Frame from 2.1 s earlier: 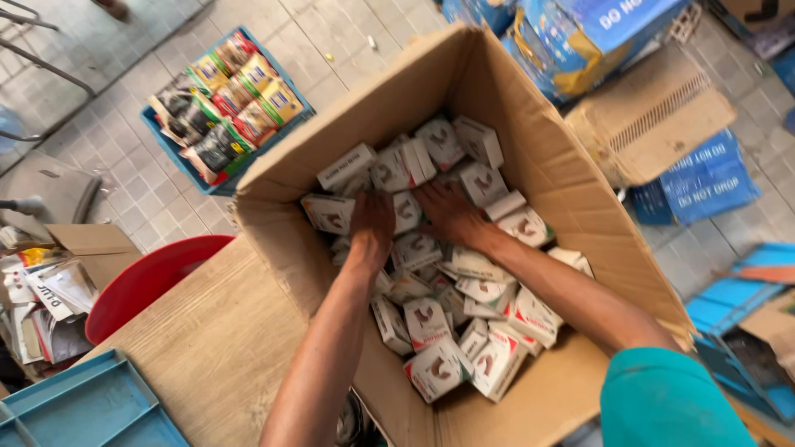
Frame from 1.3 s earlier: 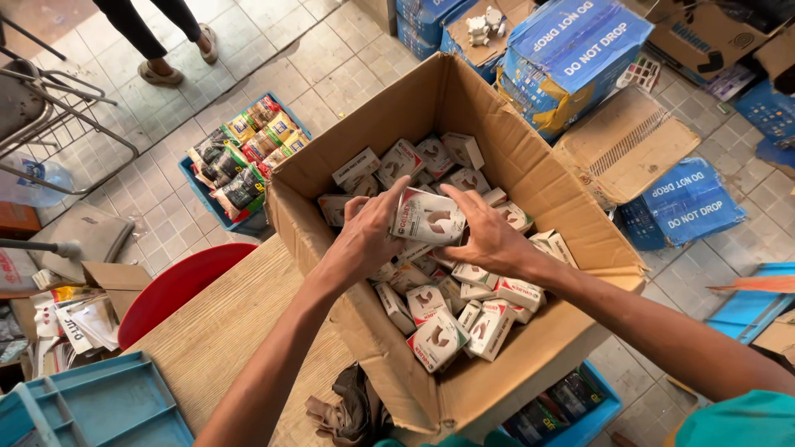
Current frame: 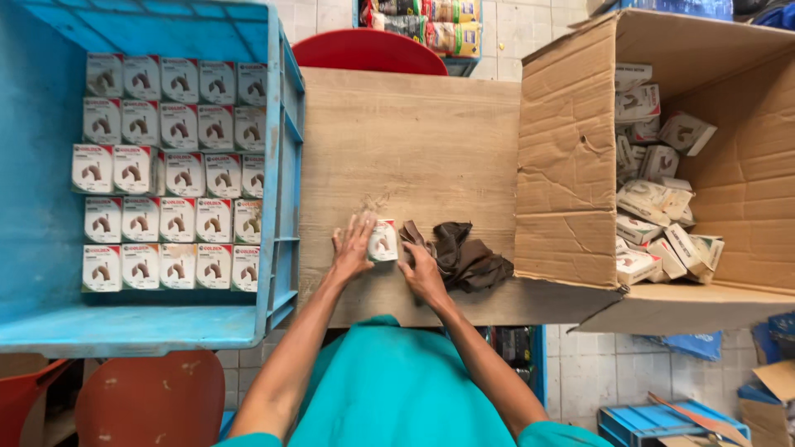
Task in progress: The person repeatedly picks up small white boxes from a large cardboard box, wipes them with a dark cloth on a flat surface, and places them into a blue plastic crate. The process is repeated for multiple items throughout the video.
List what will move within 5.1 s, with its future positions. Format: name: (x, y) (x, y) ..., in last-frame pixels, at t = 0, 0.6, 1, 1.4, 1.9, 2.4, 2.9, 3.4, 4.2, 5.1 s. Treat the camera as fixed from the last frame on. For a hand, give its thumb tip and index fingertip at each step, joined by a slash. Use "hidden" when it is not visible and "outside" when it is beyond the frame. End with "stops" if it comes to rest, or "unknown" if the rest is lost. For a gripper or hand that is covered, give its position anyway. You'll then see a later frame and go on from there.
dark brown cloth: (462, 257) (453, 262) (449, 259) (446, 259) (427, 251) (436, 249) (437, 251) (430, 252) (437, 250) (426, 252)
right hand: (399, 263)/(402, 242) (446, 250)/(461, 251) (469, 247)/(478, 241) (408, 233)/(412, 216) (386, 245)/(384, 234) (409, 227)/(406, 216) (402, 227)/(400, 219) (383, 243)/(382, 242) (397, 229)/(397, 223) (379, 258)/(373, 254)

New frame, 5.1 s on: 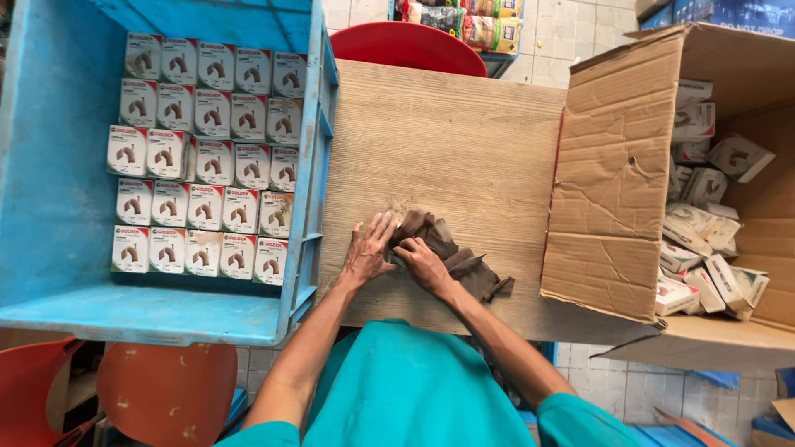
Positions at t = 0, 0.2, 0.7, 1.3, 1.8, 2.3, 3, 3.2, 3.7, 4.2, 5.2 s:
small white box stack with red corner: (395, 246) (401, 245) (401, 243) (403, 244) (400, 244) (410, 245) (420, 250) (420, 249) (420, 248) (420, 245) (393, 251)
dark brown cloth: (450, 255) (456, 252) (457, 257) (462, 259) (463, 264) (478, 263) (481, 268) (476, 267) (473, 265) (477, 276) (458, 269)
left hand: (397, 267)/(394, 224) (397, 269)/(395, 223) (397, 268)/(396, 223) (396, 268)/(395, 224) (396, 268)/(395, 223) (413, 273)/(406, 217) (426, 275)/(423, 226) (425, 273)/(422, 225) (422, 273)/(419, 224) (425, 271)/(421, 223) (400, 271)/(397, 230)
right hand: (402, 256)/(395, 252) (406, 243)/(403, 228) (416, 259)/(407, 253) (415, 260)/(407, 257) (410, 253)/(404, 245) (460, 241)/(462, 231) (428, 246)/(429, 229) (431, 251)/(423, 238) (429, 239)/(429, 226) (429, 268)/(426, 259) (401, 266)/(393, 251)

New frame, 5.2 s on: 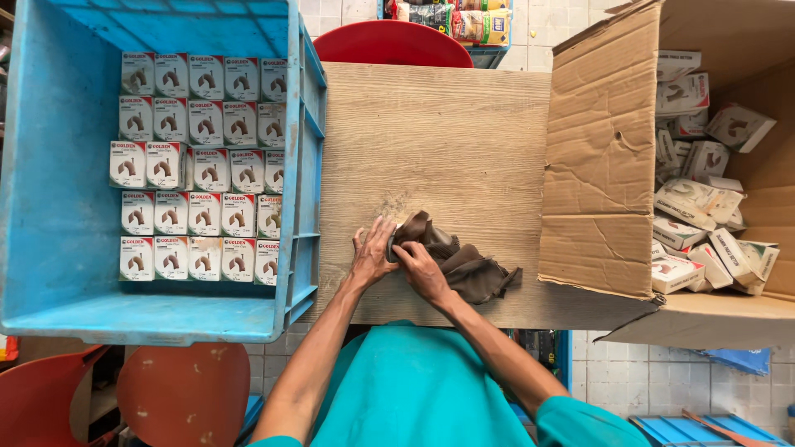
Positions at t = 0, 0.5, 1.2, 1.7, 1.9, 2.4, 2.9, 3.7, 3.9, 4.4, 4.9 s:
small white box stack with red corner: (393, 246) (397, 248) (412, 245) (411, 240) (409, 239) (412, 242) (414, 240) (414, 224) (414, 208) (218, 182) (201, 172)
dark brown cloth: (455, 258) (458, 258) (469, 254) (466, 253) (467, 257) (465, 255) (475, 262) stops
left hand: (400, 266)/(395, 225) (396, 269)/(396, 222) (413, 274)/(412, 221) (415, 265)/(411, 216) (415, 266)/(411, 216) (417, 267)/(411, 218) (419, 267)/(416, 216) (408, 256)/(399, 196) (406, 244)/(388, 179) (229, 226)/(176, 152) (209, 205)/(183, 159)
right hand: (400, 260)/(391, 246) (409, 253)/(399, 240) (437, 236)/(440, 220) (422, 236)/(421, 222) (419, 248)/(415, 237) (424, 232)/(420, 223) (455, 256)/(452, 243) (430, 251)/(428, 195) (434, 236)/(441, 175) (246, 215)/(226, 137) (212, 188)/(213, 152)

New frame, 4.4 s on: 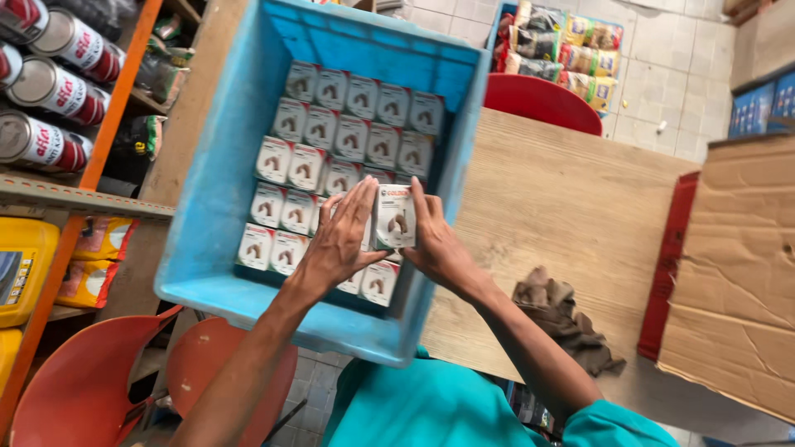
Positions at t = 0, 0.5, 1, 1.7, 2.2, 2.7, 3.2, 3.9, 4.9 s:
small white box stack with red corner: (395, 216) (340, 189) (342, 184) stops
left hand: (389, 257)/(375, 184) (337, 220)/(327, 174) (325, 204)/(328, 166) (417, 223)/(422, 195) (748, 344)/(787, 324) outside (764, 258)/(775, 222) (768, 260)/outside outside
right hand: (405, 250)/(415, 177) (346, 206)/(355, 173) (343, 208)/(361, 172) (428, 248)/(446, 215) outside outside outside outside outside

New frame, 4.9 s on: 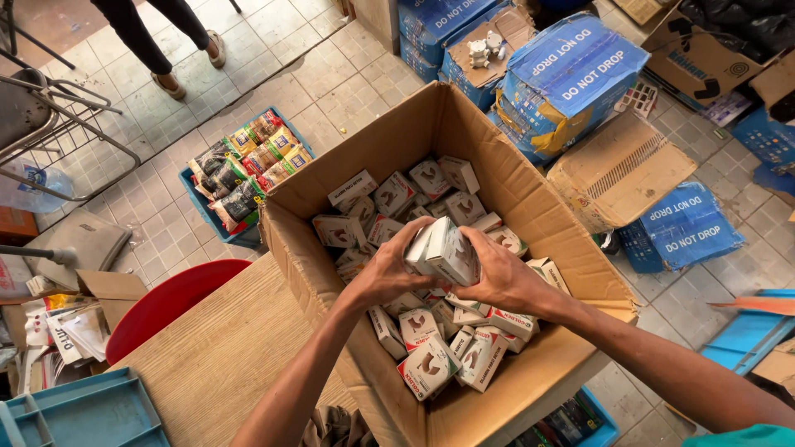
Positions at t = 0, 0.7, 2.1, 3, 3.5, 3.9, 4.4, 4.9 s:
small white box stack with red corner: (443, 251) (454, 275) (456, 271) (416, 311) outside outside outside outside
left hand: (446, 288)/(435, 221) (413, 270)/(436, 250) (394, 277)/(434, 269) (386, 321)/(393, 271) outside outside/(207, 445) outside outside
right hand: (451, 291)/(457, 233) (479, 288)/(450, 245) (491, 284)/(464, 271) (429, 361)/(434, 276) outside/(239, 431) (267, 446)/(229, 421) outside/(294, 441) (310, 435)/(308, 417)

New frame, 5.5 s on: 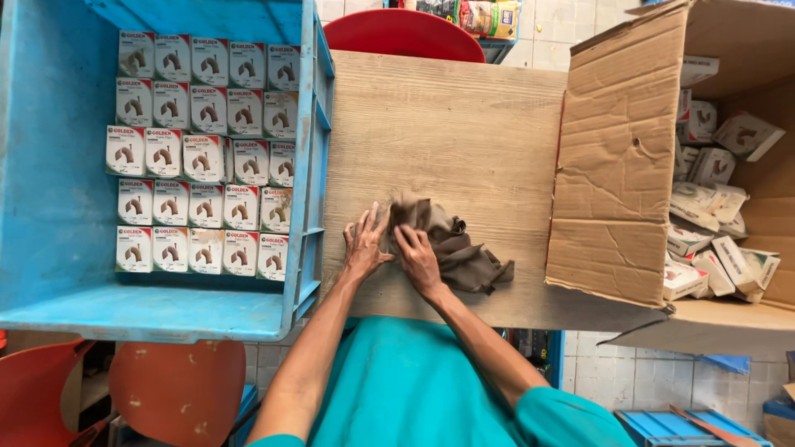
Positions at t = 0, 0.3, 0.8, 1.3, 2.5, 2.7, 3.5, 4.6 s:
dark brown cloth: (447, 245) (442, 245) (448, 248) (480, 256) (462, 253) (468, 254) (474, 249) (455, 253)
small white box stack with red corner: (390, 236) (387, 238) (390, 238) (411, 236) (412, 236) (415, 233) (403, 236) (395, 240)
left hand: (391, 258)/(390, 212) (391, 259)/(390, 213) (387, 259)/(389, 215) (405, 266)/(417, 213) (418, 256)/(418, 209) (421, 254)/(419, 210) (395, 264)/(382, 217) (392, 265)/(390, 216)
right hand: (397, 245)/(395, 228) (395, 237)/(393, 225) (414, 259)/(402, 249) (456, 250)/(458, 240) (425, 253)/(420, 235) (426, 243)/(424, 228) (471, 248)/(474, 235) (412, 252)/(402, 230)

